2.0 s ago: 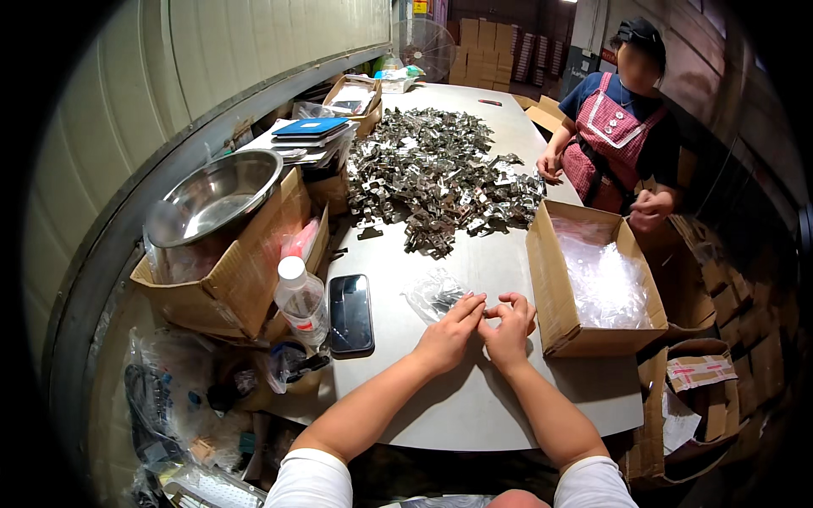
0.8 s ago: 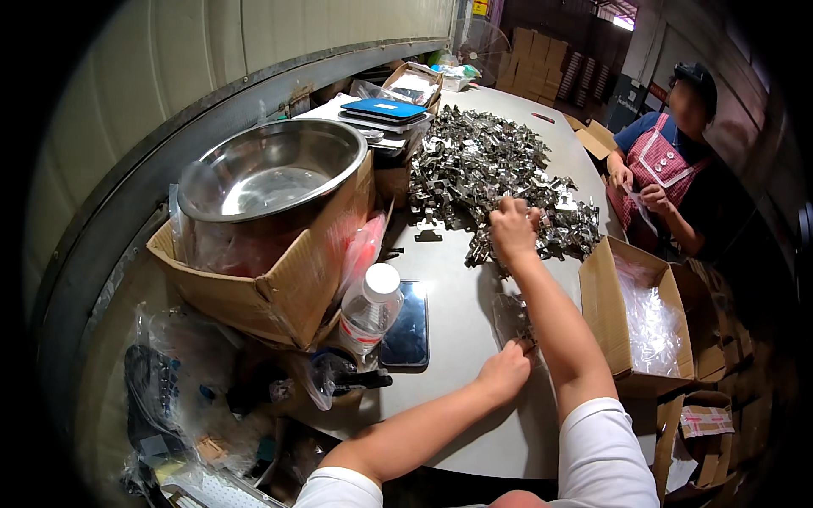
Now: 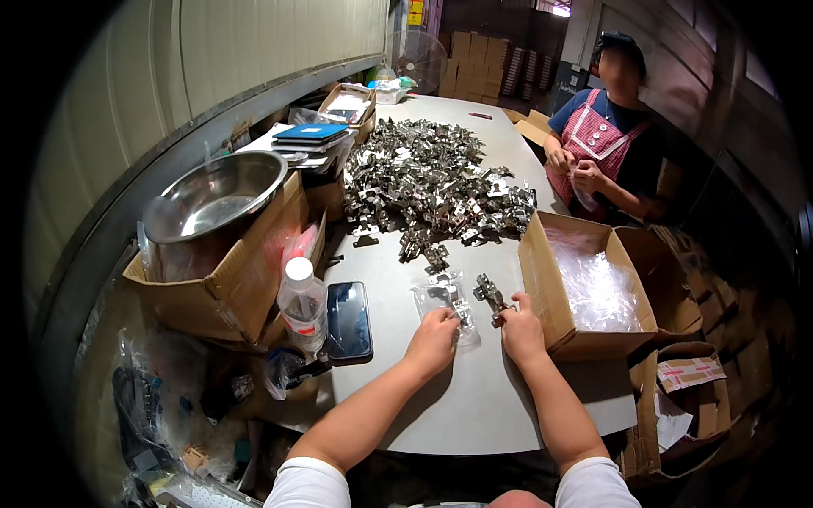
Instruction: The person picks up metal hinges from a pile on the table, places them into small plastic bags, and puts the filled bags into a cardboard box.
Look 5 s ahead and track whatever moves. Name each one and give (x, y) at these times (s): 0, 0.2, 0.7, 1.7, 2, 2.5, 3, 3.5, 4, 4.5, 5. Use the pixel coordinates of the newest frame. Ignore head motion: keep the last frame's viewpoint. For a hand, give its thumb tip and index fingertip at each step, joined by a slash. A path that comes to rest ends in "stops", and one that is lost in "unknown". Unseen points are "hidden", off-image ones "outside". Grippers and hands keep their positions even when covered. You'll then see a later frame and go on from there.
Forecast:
small clear zip bag: (443, 306) (451, 306) (447, 297) (445, 304) (454, 308) (476, 342) (478, 349) (467, 341) (460, 327) (584, 318) hidden
metal hinge: (490, 296) (495, 293) (460, 320) (449, 310) hidden hidden hidden hidden hidden hidden hidden
left hand: (447, 336)/(459, 323) (445, 331)/(459, 321) (433, 323)/(441, 292) (438, 344)/(442, 336) (444, 329)/(444, 325) (467, 332)/(468, 324) (468, 341)/(454, 335) (447, 322)/(425, 316) (421, 296)/(391, 298) (431, 303)/(419, 292) (462, 315)/(452, 296)
right hand: (506, 322)/(506, 318) (507, 310)/(506, 307) (486, 337)/(486, 331) (456, 351)/(462, 322) (464, 334)/(462, 329) (483, 338)/(489, 328) (488, 344)/(491, 341) (486, 335)/(488, 328) (493, 321)/(504, 318) (625, 255)/(619, 264) (575, 254)/(583, 250)

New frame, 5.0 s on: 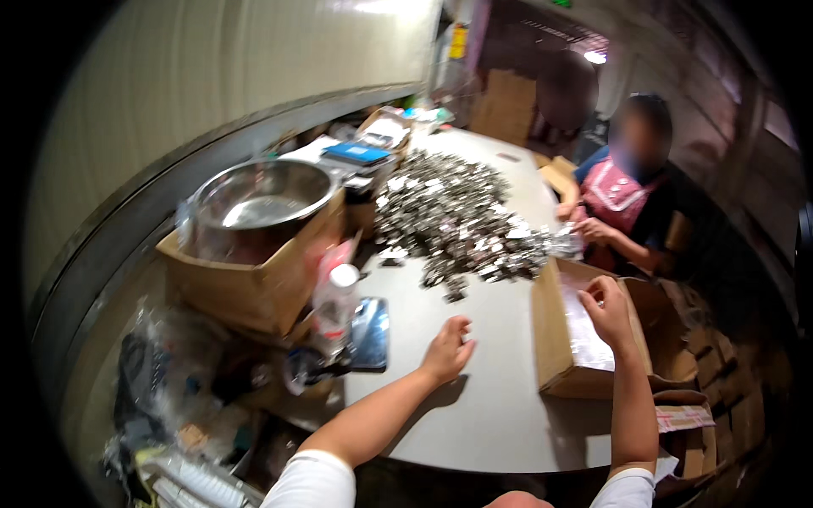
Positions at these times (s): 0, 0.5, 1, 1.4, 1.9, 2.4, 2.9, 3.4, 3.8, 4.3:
clear plastic water bottle: (334, 309) (345, 306) (389, 234) (380, 228) stops
small clear zip bag: hidden hidden hidden hidden hidden (606, 314) (477, 360) (474, 334) (473, 341) (464, 362)
left hand: (472, 341)/(466, 323) (479, 343)/(474, 321) (483, 347)/(474, 332) (470, 348)/(466, 330) (461, 330)/(454, 314) (458, 327)/(452, 313) (459, 317)/(472, 315) (443, 311)/(437, 307) (468, 323)/(458, 300) (434, 352)/(452, 355)
right hand: (583, 295)/(590, 292) (345, 325)/(362, 290) (378, 243)/(406, 232) (365, 255)/(399, 226) (576, 317)/(581, 311) (608, 311)/(610, 312) (498, 349)/(501, 346) (515, 336)/(511, 338) (502, 352)/(504, 350) (474, 323)/(478, 309)

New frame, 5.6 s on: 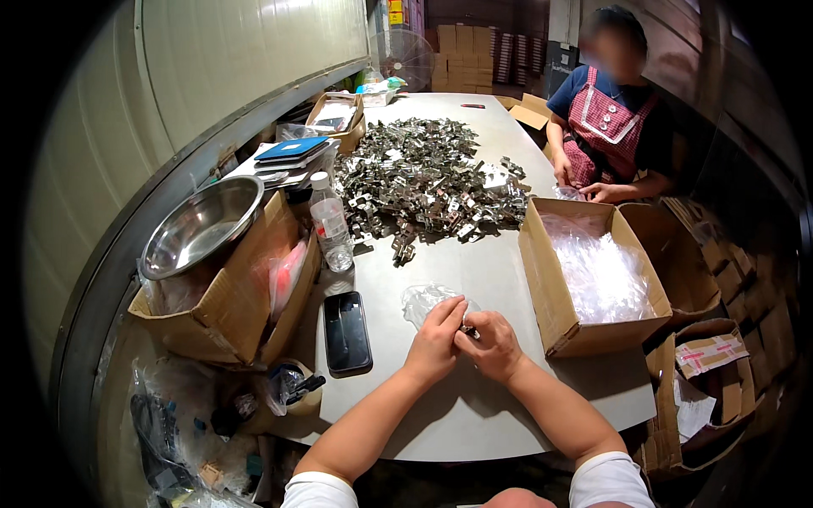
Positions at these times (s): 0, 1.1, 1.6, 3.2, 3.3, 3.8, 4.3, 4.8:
small clear zip bag: (429, 306) (442, 316) (441, 305) (453, 313) (455, 314) (457, 316) (456, 329) (461, 324)
metal hinge: (466, 329) (435, 303) (440, 300) (448, 305) (449, 306) (447, 301) hidden hidden
metal hinge: hidden hidden (403, 252) (483, 328) (482, 326) (468, 323) hidden hidden
left hand: (458, 337)/(465, 303) (457, 342)/(459, 336) (459, 342)/(461, 337) (478, 341)/(488, 310) (479, 344)/(490, 313) (447, 348)/(451, 343) (446, 361)/(455, 351) (453, 365)/(459, 357)
right hand: (462, 336)/(461, 325) (465, 293)/(465, 278) (406, 241)/(423, 236) (494, 338)/(487, 337) (494, 336)/(486, 330) (488, 346)/(487, 325) (463, 383)/(465, 359) (481, 353)/(482, 343)

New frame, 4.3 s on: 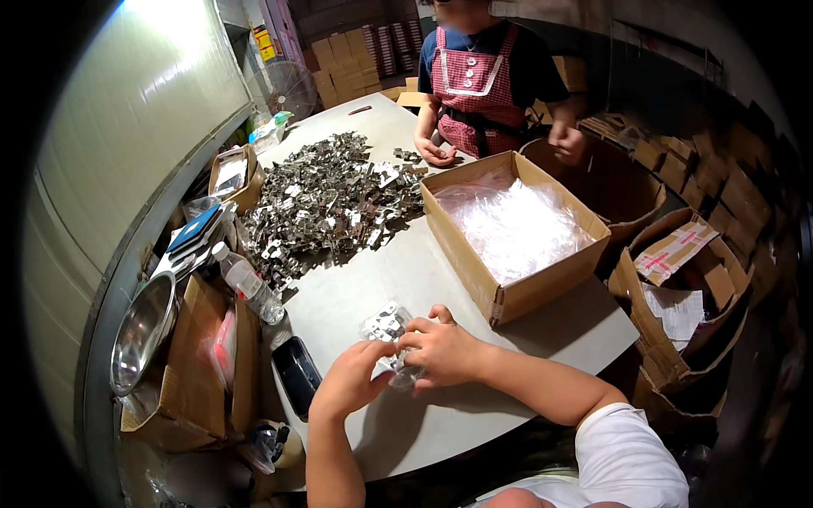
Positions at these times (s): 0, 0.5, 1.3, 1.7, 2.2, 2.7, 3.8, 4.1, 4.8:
small clear zip bag: (389, 338) (392, 331) (393, 334) (393, 341) (382, 344) (399, 361) (397, 346) (585, 201) hidden
left hand: (391, 372)/(394, 359) (403, 371)/(404, 363) (400, 350)/(397, 349) (375, 342)/(374, 349) (342, 339)/(344, 339) (387, 350)/(382, 353) (321, 352)/(320, 346) (368, 336)/(360, 326) (391, 329)/(382, 321)
right hand: (420, 385)/(412, 362) (423, 351)/(419, 342) (412, 355)/(414, 346) (416, 341)/(417, 335) (430, 320)/(434, 318) (407, 350)/(409, 339) (432, 305)/(440, 302) (584, 134)/(595, 144) (511, 228)/(512, 227)

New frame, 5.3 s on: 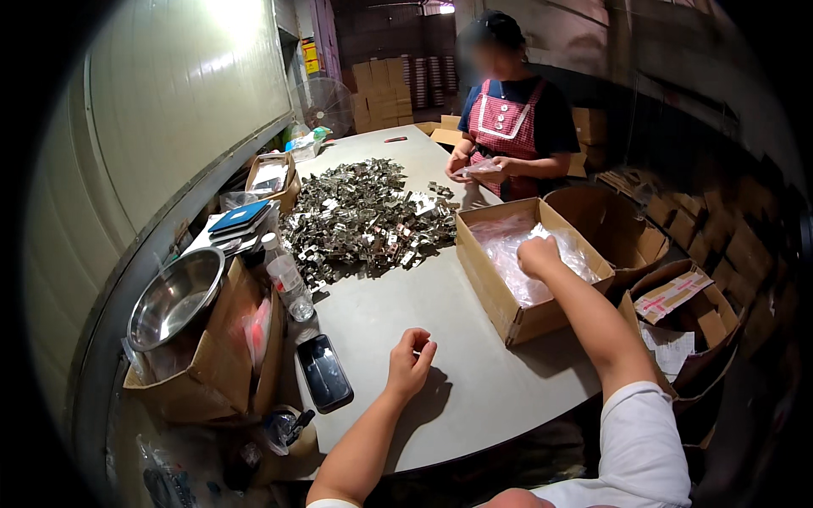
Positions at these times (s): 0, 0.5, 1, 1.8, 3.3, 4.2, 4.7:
small clear zip bag: (539, 236) (431, 312) (416, 327) (405, 332) (405, 328) (443, 365) (443, 362)
left hand: (433, 343)/(428, 337) (417, 336)/(429, 338) (425, 347)/(423, 355) (371, 350)/(372, 340) (390, 358)/(391, 339) (401, 377)/(409, 378) (403, 382)/(423, 384)
right hand: (525, 262)/(528, 260) (438, 349)/(430, 344) (435, 353)/(436, 344) (413, 370)/(411, 363) (423, 348)/(423, 338) (452, 313)/(454, 299) (447, 318)/(450, 319)

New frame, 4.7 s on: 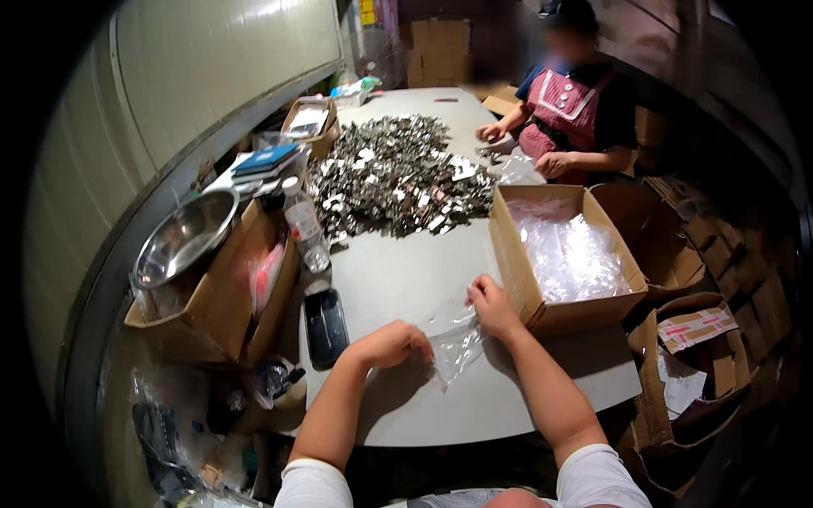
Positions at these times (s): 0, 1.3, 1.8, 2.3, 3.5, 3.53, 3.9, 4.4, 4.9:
small clear zip bag: (452, 338) (394, 273) (388, 272) (392, 278) (382, 277) (381, 277) (388, 272) (396, 280) (407, 274)
metal hinge: hidden (443, 223) (449, 245) (633, 207) (422, 293) (419, 295) (423, 295) (405, 283) (409, 271)
left hand: (408, 351)/(428, 357) (401, 308)/(409, 285) (391, 304)/(398, 285) (392, 305)/(404, 299) (406, 301)/(405, 276) (406, 302)/(406, 276) (411, 302)/(413, 275) (429, 308)/(431, 279) (429, 315)/(426, 274)
right hand: (467, 292)/(470, 295) (434, 236)/(445, 223) (450, 260)/(463, 257) (656, 222)/(655, 228) (430, 309)/(441, 305) (427, 312)/(438, 307) (427, 305)/(436, 302) (433, 305)/(431, 297) (423, 300)/(421, 294)

